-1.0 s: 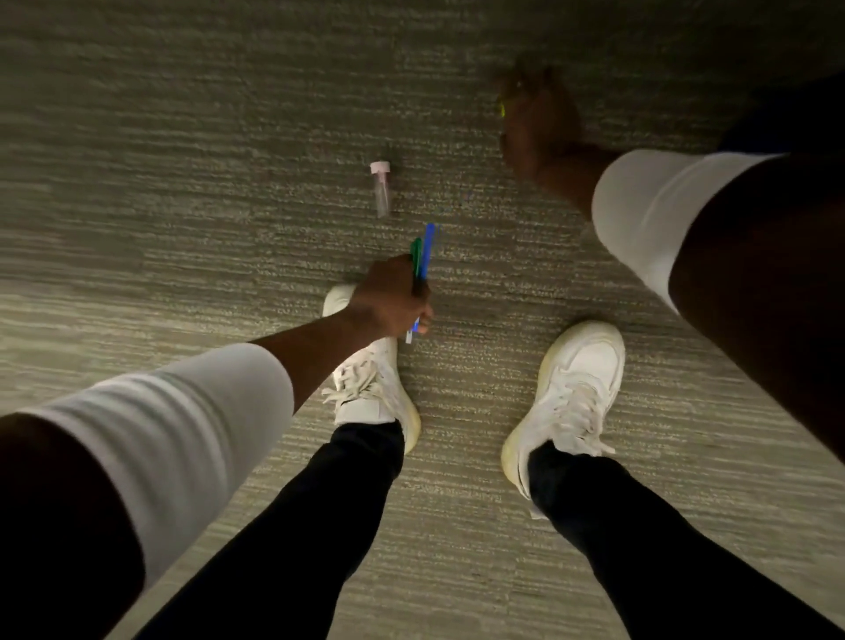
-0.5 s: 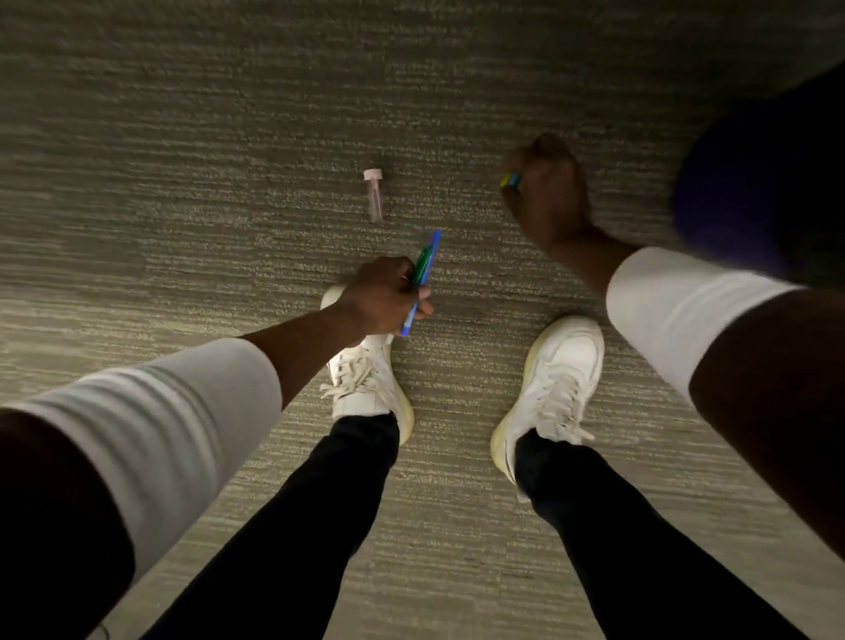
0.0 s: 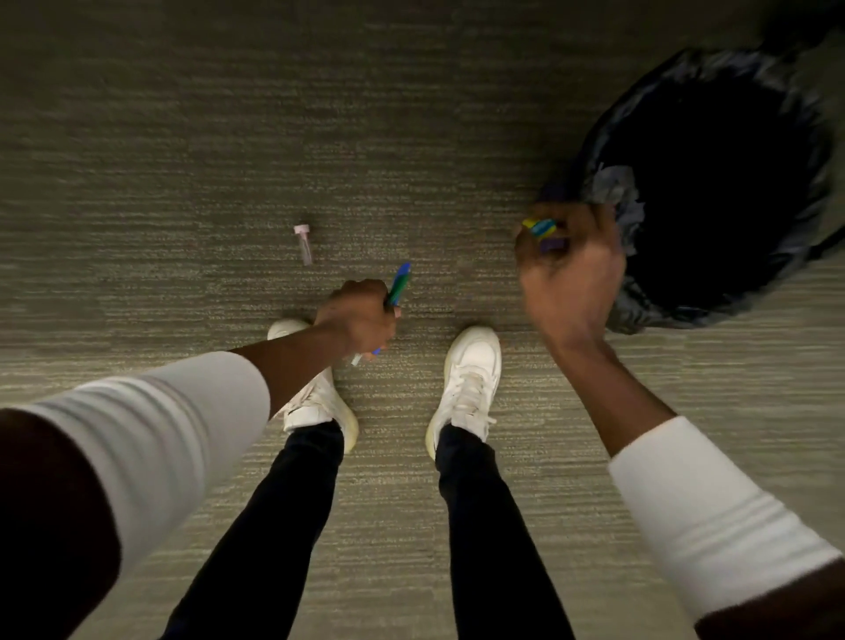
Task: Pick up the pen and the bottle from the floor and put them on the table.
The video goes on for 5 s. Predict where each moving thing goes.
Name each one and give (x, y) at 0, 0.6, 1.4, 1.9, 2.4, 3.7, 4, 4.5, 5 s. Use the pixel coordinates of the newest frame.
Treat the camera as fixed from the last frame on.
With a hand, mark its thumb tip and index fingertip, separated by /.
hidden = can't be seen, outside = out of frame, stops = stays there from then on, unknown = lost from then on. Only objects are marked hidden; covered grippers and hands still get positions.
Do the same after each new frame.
bunch of blue and green pens: (388, 306) (354, 302) (240, 282) (251, 289) (319, 305) hidden hidden hidden hidden
small clear bottle with pink cap: (305, 244) (305, 244) (305, 244) (323, 268) (399, 312) hidden hidden hidden hidden
left hand: (396, 311)/(384, 324) (364, 315)/(356, 316) (243, 286)/(248, 290) (252, 297)/(258, 295) (335, 315)/(318, 311) unknown
right hand: (528, 231)/(539, 216) (529, 201)/(518, 193) (291, 246)/(317, 223) (318, 281)/(308, 240) (385, 336)/(389, 291) unknown

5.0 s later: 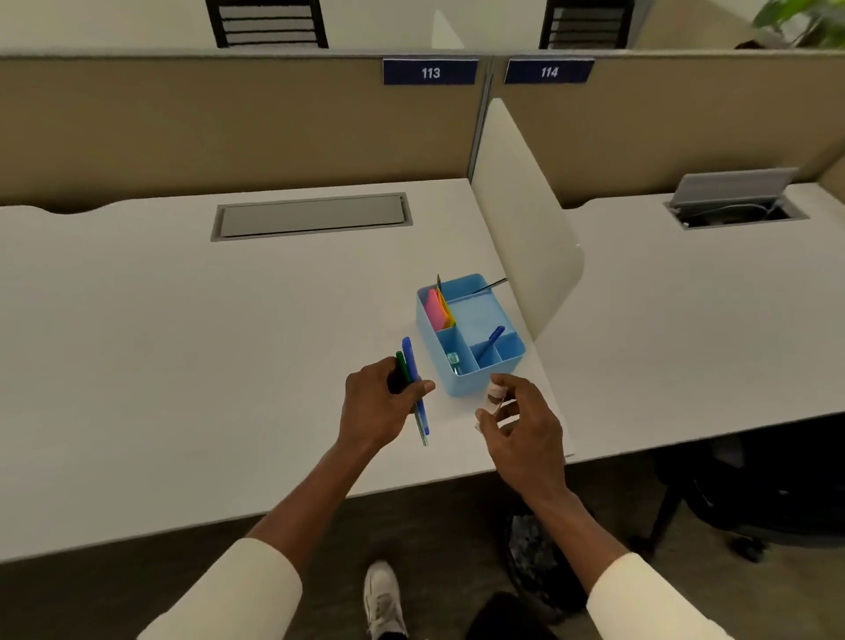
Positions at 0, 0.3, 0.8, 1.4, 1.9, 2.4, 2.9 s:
bunch of blue and green pens: (415, 387) (432, 357) (475, 311) (489, 329) (489, 344) (494, 345) (500, 343)
small clear bottle with pink cap: (492, 402) (514, 374) (534, 328) (519, 342) (512, 347) (507, 355) (507, 355)
left hand: (432, 377)/(412, 383) (449, 344)/(426, 342) (489, 303)/(464, 291) (502, 333)/(485, 331) (498, 362)/(479, 350) (501, 355)/(485, 344) (507, 356)/(490, 354)
right hand: (476, 410)/(497, 381) (504, 379)/(526, 353) (520, 335)/(533, 317) (511, 350)/(520, 335) (509, 348)/(520, 339) (514, 356)/(520, 343) (519, 355)/(523, 344)

